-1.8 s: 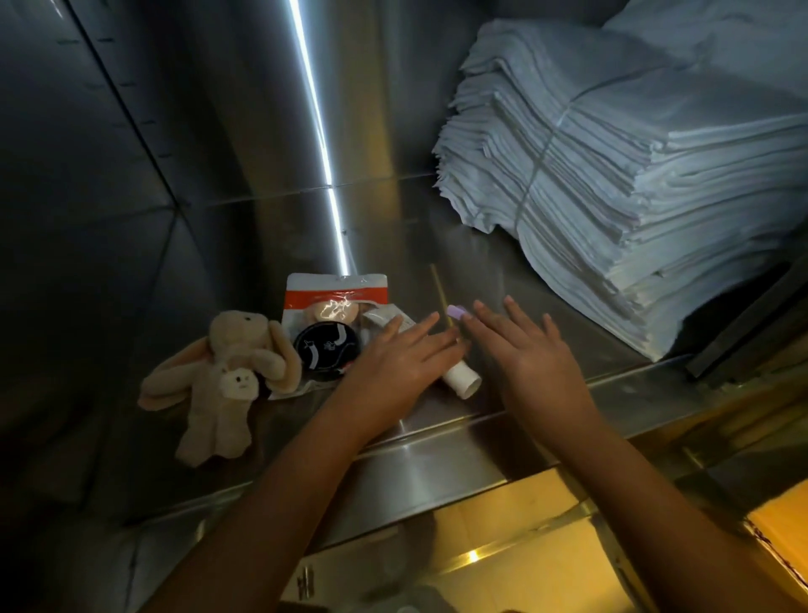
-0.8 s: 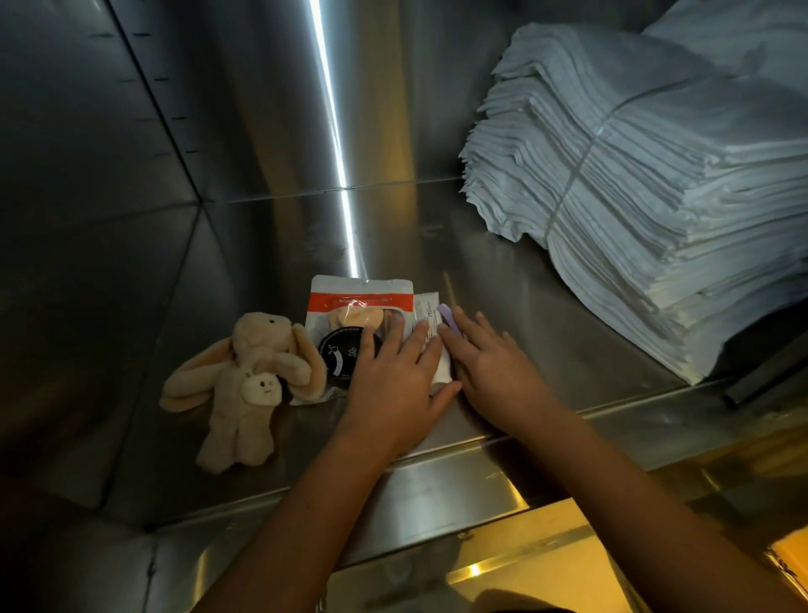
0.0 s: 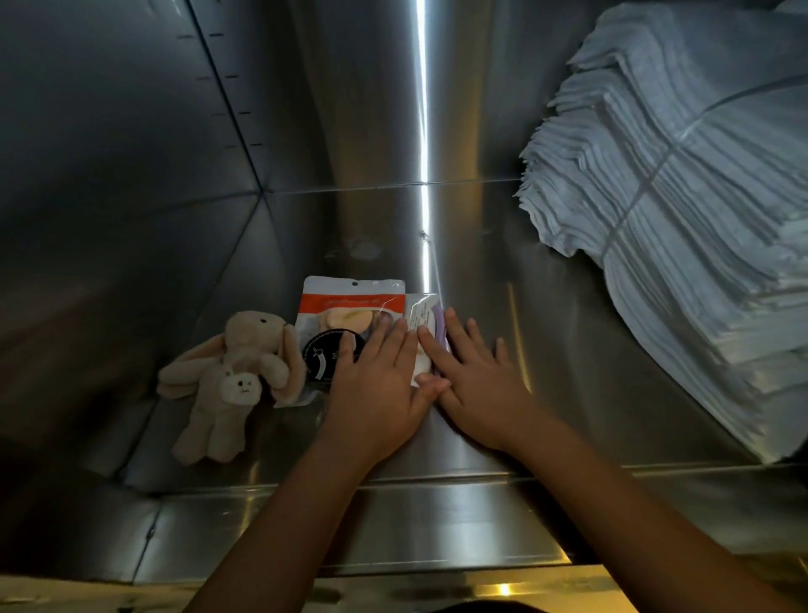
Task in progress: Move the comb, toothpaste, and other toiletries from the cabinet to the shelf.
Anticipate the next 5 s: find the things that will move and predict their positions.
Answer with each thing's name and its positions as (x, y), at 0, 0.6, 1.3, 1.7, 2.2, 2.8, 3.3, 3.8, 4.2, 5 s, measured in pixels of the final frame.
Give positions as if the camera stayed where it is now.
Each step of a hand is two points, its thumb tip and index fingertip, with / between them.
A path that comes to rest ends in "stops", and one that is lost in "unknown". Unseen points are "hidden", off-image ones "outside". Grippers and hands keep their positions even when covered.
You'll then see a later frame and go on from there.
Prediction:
left hand: (439, 369)/(415, 316) (382, 428)/(357, 394) outside unknown
right hand: (419, 372)/(420, 319) (400, 417)/(380, 356) outside unknown

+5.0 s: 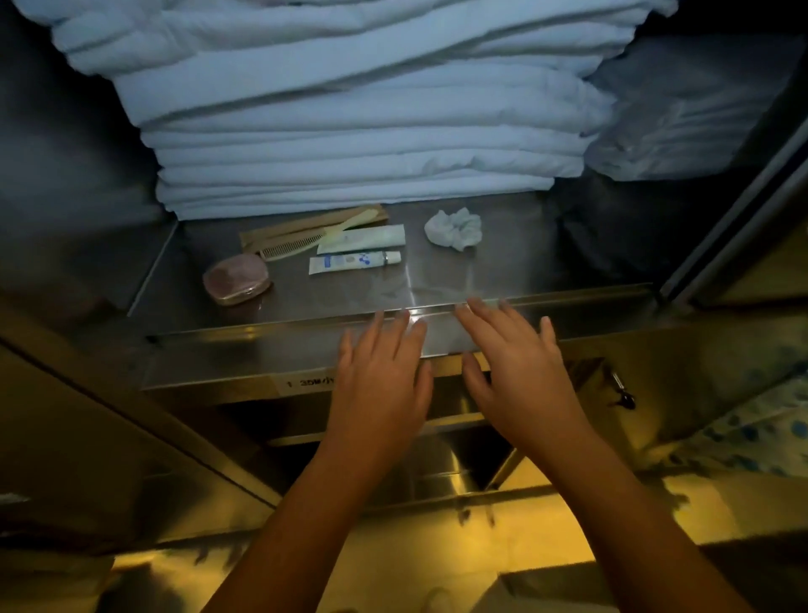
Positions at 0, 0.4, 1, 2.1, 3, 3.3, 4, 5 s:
small blue and white toothpaste tube: (353, 262) (353, 262) (353, 262) (350, 272) (344, 240) (350, 235) (326, 276) outside
plain white tube: (362, 239) (362, 239) (362, 239) (362, 239) (367, 227) (388, 204) (375, 230) (168, 585)
left hand: (432, 354)/(424, 304) (396, 305)/(389, 268) (355, 260)/(356, 235) (342, 273)/(351, 254) (331, 247)/(339, 238) (338, 244)/(349, 237) (323, 275)/(334, 213) outside
right hand: (460, 348)/(452, 294) (435, 308)/(430, 264) (385, 244)/(377, 211) (365, 248)/(359, 218) (394, 237)/(386, 225) (402, 208)/(393, 201) (387, 239)/(362, 211) (170, 590)/(103, 575)

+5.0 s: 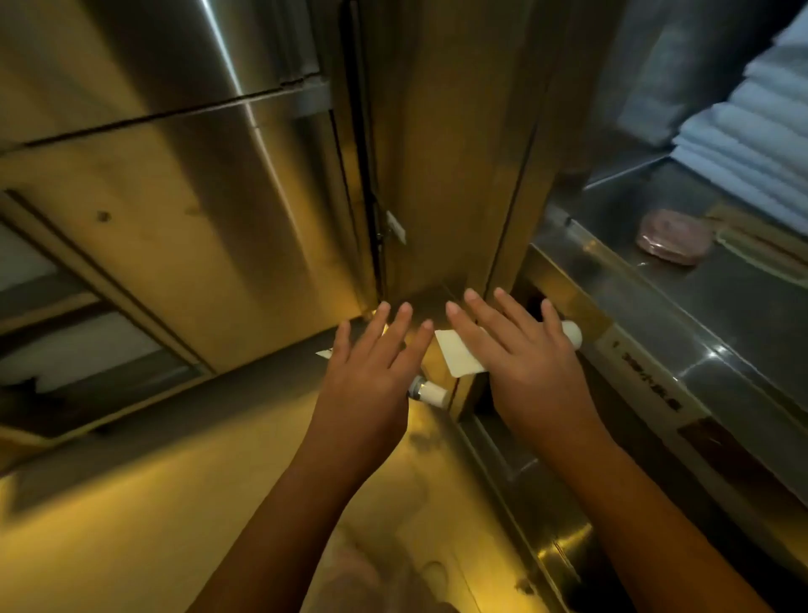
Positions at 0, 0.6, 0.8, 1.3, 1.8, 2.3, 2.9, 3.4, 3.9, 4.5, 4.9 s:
small blue and white toothpaste tube: (412, 386) (162, 488) outside outside outside outside hidden hidden hidden hidden hidden
plain white tube: (480, 350) (237, 417) (75, 507) outside outside outside hidden hidden hidden hidden outside
left hand: (386, 398)/(416, 327) (136, 518)/(137, 423) outside outside outside outside unknown
right hand: (477, 354)/(457, 309) (278, 431)/(190, 382) (125, 502)/(2, 475) outside outside outside unknown

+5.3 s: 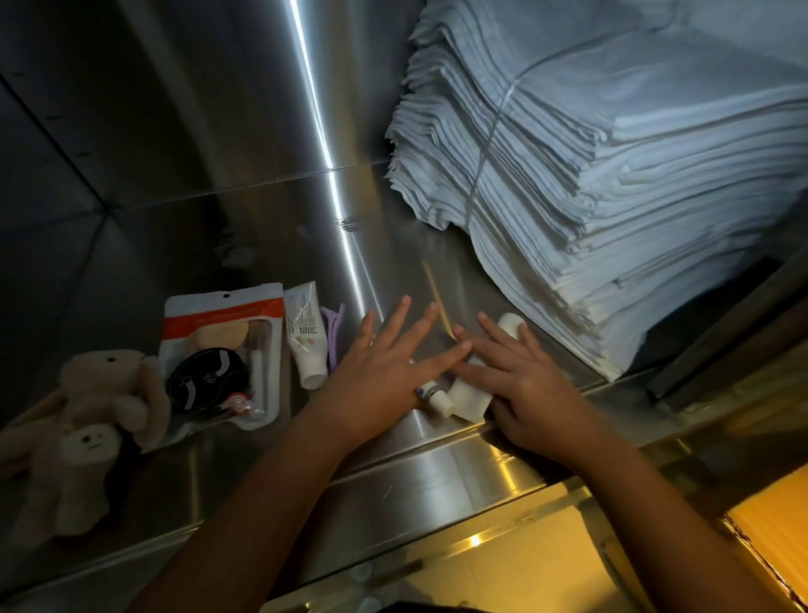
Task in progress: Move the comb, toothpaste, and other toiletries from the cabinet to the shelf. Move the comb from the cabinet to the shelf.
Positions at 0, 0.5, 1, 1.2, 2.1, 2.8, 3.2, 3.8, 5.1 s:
small blue and white toothpaste tube: (424, 389) (424, 395) (379, 365) (363, 367) (339, 352) (337, 357) (337, 357) hidden hidden
plain white tube: (482, 372) (477, 376) (420, 367) (386, 366) (357, 360) (363, 363) (363, 363) hidden hidden
left hand: (441, 390)/(468, 333) (467, 424)/(445, 323) (406, 408)/(378, 315) (379, 415)/(340, 312) (366, 408)/(329, 313) (491, 509)/(498, 429) outside unknown
right hand: (493, 392)/(448, 357) (454, 396)/(459, 330) (387, 405)/(386, 323) (353, 410)/(345, 327) (335, 398)/(332, 323) (516, 527)/(545, 451) outside unknown

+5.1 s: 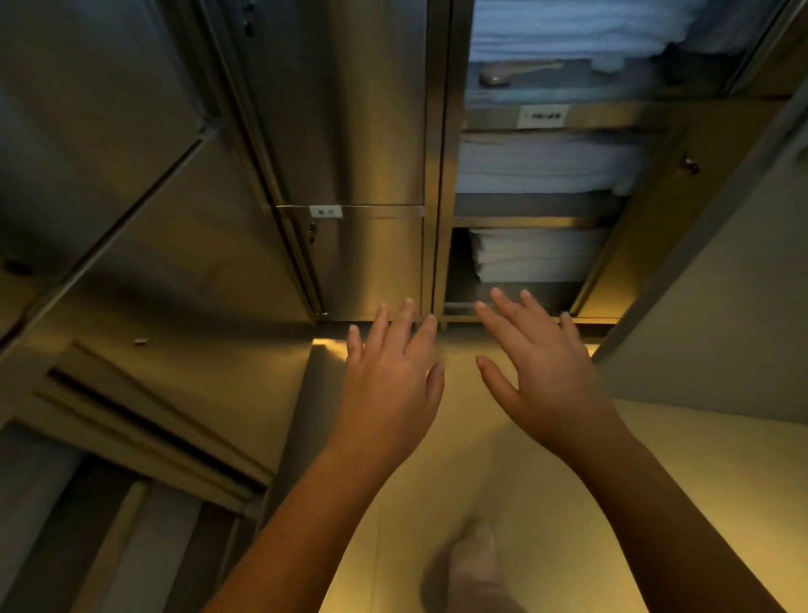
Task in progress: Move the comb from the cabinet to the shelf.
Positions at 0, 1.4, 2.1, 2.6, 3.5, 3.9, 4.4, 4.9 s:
left hand: (440, 352)/(433, 298) (530, 107)/(536, 82) (553, 78)/(553, 59) (536, 67)/(529, 51) (513, 75)/(503, 60) (513, 76)/(502, 62) (513, 82)/(498, 79) (508, 91)/(499, 79)
right hand: (475, 354)/(475, 295) (542, 107)/(550, 80) (564, 80)/(565, 58) (551, 70)/(546, 52) (521, 73)/(513, 61) (520, 71)/(511, 65) (524, 66)/(512, 59) (528, 66)/(516, 58)

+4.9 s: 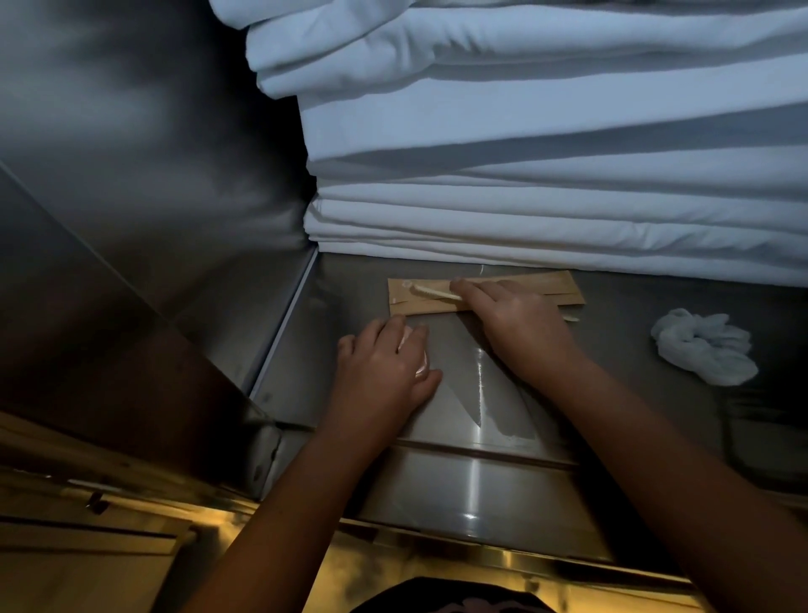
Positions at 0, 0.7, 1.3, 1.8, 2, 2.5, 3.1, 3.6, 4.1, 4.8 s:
cream plastic comb: (473, 301) (475, 298) (478, 311) (484, 345) (467, 389) (324, 588) hidden hidden hidden hidden
pink compact case: (401, 350) hidden hidden (407, 425) (377, 486) outside hidden hidden hidden hidden
left hand: (427, 388)/(411, 345) (430, 351)/(421, 332) (411, 365)/(427, 334) (415, 457)/(425, 403) (385, 547)/(395, 468) outside unknown
right hand: (487, 318)/(464, 284) (488, 321)/(455, 288) (471, 320)/(449, 303) (476, 381)/(447, 342) (457, 423)/(422, 392) outside unknown

